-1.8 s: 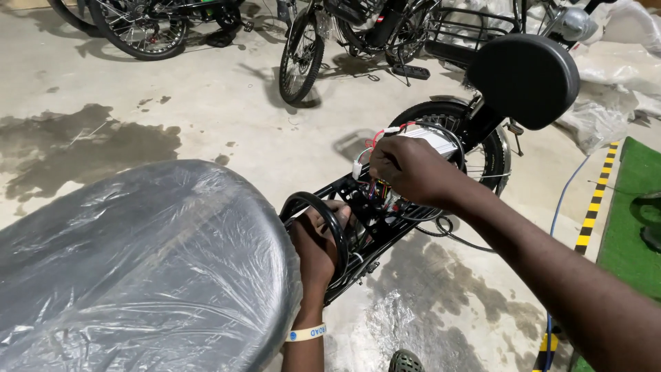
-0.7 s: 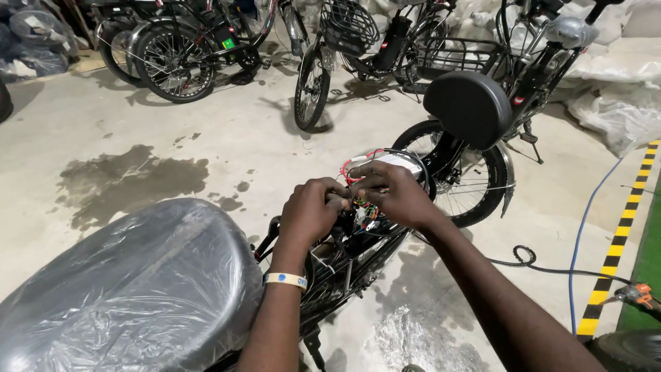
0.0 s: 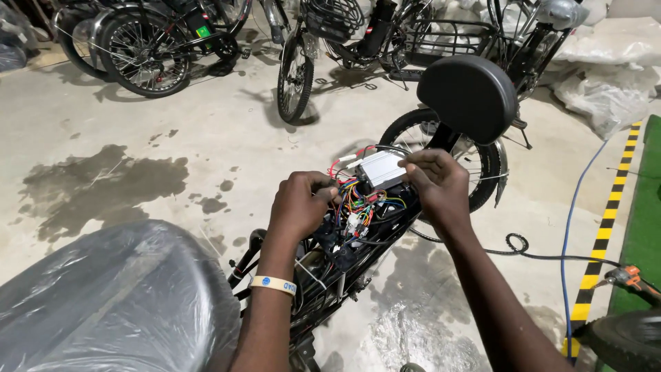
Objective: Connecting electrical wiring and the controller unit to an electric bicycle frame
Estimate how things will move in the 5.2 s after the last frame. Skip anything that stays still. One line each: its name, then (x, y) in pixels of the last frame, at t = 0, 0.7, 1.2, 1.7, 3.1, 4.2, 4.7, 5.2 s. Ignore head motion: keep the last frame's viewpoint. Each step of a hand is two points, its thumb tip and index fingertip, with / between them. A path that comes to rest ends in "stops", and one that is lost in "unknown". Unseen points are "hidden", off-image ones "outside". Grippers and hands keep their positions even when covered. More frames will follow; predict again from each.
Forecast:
silver controller box: (382, 169) (387, 172) (379, 167) (382, 170) (374, 160) (373, 159) stops
black cable with yellow and green leads: (399, 151) (418, 167) (409, 161) (410, 163) (412, 160) (404, 161) (407, 163) (402, 155)
left hand: (337, 192)/(337, 185) (326, 187)/(324, 184) (327, 189)/(324, 189) (330, 188)/(329, 188) (336, 192)/(342, 192) (344, 209)/(359, 207) (348, 207)/(363, 197) (344, 204)/(357, 191)
right hand: (405, 170)/(406, 158) (391, 213)/(389, 205) (394, 192)/(388, 185) (384, 202)/(384, 202) (406, 181)/(402, 186) (373, 213)/(375, 194) (389, 221)/(372, 208) (366, 178)/(366, 184)

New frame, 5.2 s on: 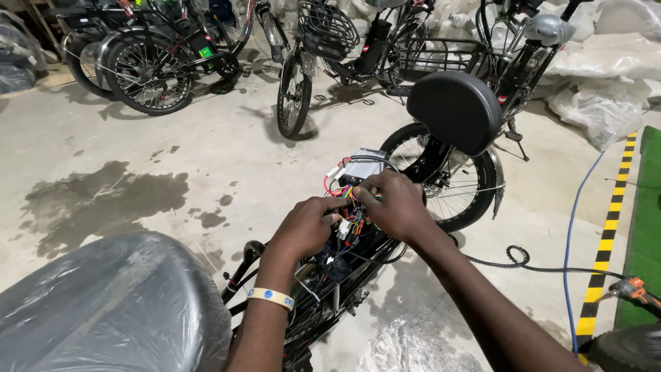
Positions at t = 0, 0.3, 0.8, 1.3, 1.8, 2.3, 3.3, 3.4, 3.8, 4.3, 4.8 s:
silver controller box: (366, 166) (366, 164) (365, 165) (357, 165) (350, 169) (346, 176) (346, 179) (348, 177) (347, 179) (342, 184) (327, 188)
black cable with yellow and green leads: (393, 166) (394, 167) (395, 167) (388, 160) (383, 163) (373, 169) (371, 166) (372, 162) (384, 171) (378, 169) (373, 179)
left hand: (335, 215)/(349, 202) (332, 209)/(342, 205) (334, 212)/(339, 215) (335, 210)/(342, 211) (329, 200)/(337, 196) (330, 203)/(335, 201) (339, 202)/(341, 200) (341, 203)/(343, 200) (337, 202)/(340, 196) (325, 197)/(328, 195) (333, 246)/(344, 234)
right hand: (357, 189)/(358, 195) (352, 208)/(361, 216) (346, 207)/(362, 212) (354, 177)/(350, 187) (359, 193)/(352, 189) (357, 208)/(350, 198) (362, 189)/(358, 183) (364, 188)/(358, 183) (371, 203)/(373, 195) (367, 217)/(376, 190) (364, 236)/(372, 209)

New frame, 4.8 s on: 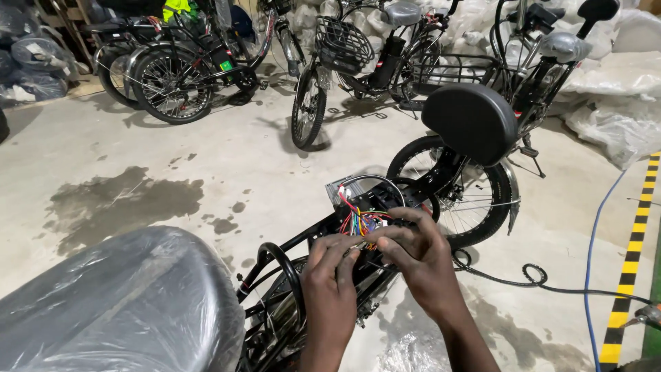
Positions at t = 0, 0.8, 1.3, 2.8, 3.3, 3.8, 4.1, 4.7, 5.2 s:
multicolored wire bundle with connectors: (360, 225) (348, 218) (350, 216) stops
left hand: (349, 250)/(361, 239) (343, 236)/(348, 230) (344, 234)/(345, 229) (350, 228)/(354, 217) (345, 229)/(354, 217) (347, 228)/(350, 223) (348, 230)/(349, 223) (344, 232)/(352, 226) (344, 235)/(355, 226)
right hand: (381, 242)/(389, 215) (364, 226)/(367, 218) (365, 230)/(384, 215) (368, 226)/(364, 218) (363, 227)/(368, 217) (366, 222)/(363, 217) (366, 223)/(360, 217) (365, 225)/(365, 221) (373, 232)/(371, 226)

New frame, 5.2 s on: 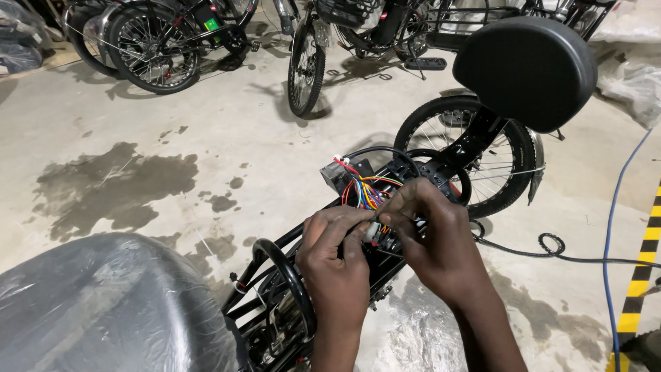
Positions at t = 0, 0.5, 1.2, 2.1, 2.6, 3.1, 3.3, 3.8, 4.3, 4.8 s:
left hand: (357, 227)/(372, 216) (358, 232)/(373, 219) (363, 232)/(378, 223) (368, 231)/(366, 226) (363, 226)/(360, 224) (355, 228)/(355, 222) (358, 229)/(358, 222) (367, 230)/(365, 222) (374, 221)/(366, 212) (321, 169)/(315, 186)
right hand: (393, 220)/(392, 214) (402, 227)/(397, 218) (407, 222)/(401, 226) (395, 230)/(377, 211) (373, 227)/(368, 221) (384, 217)/(369, 227) (384, 221)/(371, 222) (380, 226)/(375, 224) (381, 228)/(381, 220) (379, 245)/(379, 238)

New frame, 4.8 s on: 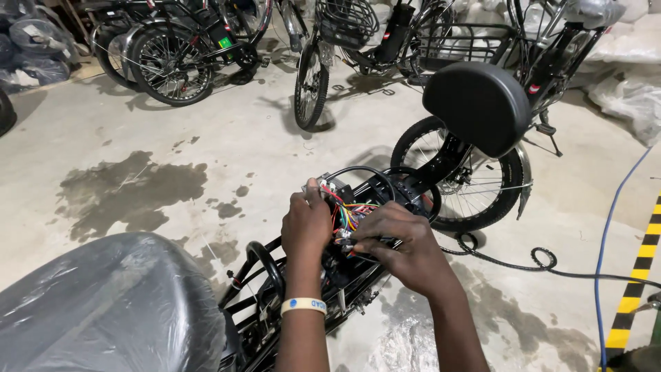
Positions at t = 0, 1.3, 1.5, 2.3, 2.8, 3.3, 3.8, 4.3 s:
silver controller box: (330, 192) (403, 179) stops
multicolored wire bundle with connectors: (351, 217) (366, 219) (371, 224) stops
thin black cable with white connector: hidden hidden hidden (268, 345) (266, 353) (259, 364) (265, 370) (280, 344)
left hand: (312, 182)/(309, 196) (338, 233)/(348, 211) (332, 310)/(336, 279) (244, 371)/(258, 358) outside/(249, 368) outside/(243, 369) (240, 370)/outside (261, 361)/(261, 347)
right hand: (352, 246)/(350, 240) (376, 233)/(375, 233) (337, 289)/(343, 301) (287, 346)/(293, 320) (280, 347)/(284, 330) (269, 365)/(274, 353) (273, 360)/(278, 348) (289, 341)/(290, 334)

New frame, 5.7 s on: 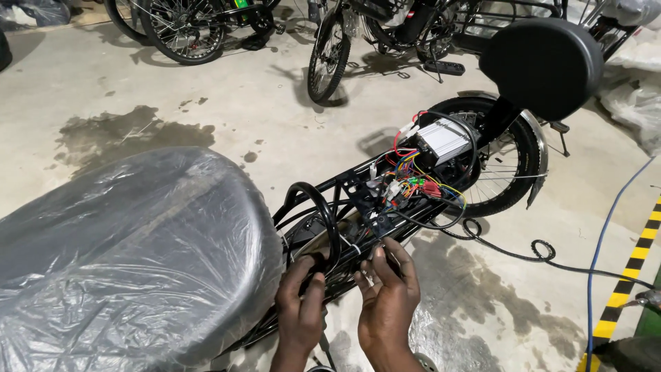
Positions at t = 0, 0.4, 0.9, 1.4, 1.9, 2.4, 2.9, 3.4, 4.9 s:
thin black cable with white connector: (333, 271) (361, 234) (365, 230) (357, 225) (361, 223) (362, 224) (370, 220) (373, 221) (342, 239)
left hand: (319, 276)/(318, 259) (358, 232)/(361, 234) (365, 230)/(366, 229) (351, 227)/(357, 228) (368, 236)/(366, 229) (360, 230)/(355, 232) (365, 234)/(364, 230) (366, 234)/(362, 236) (314, 246)/(323, 247)
right hand: (375, 254)/(386, 241) (381, 245)/(384, 234) (380, 243)/(389, 242) (379, 243)/(388, 243) (379, 242)/(388, 243) (380, 243)/(388, 243) (384, 250)/(385, 242) (385, 247)/(391, 253) (360, 234)/(374, 245)

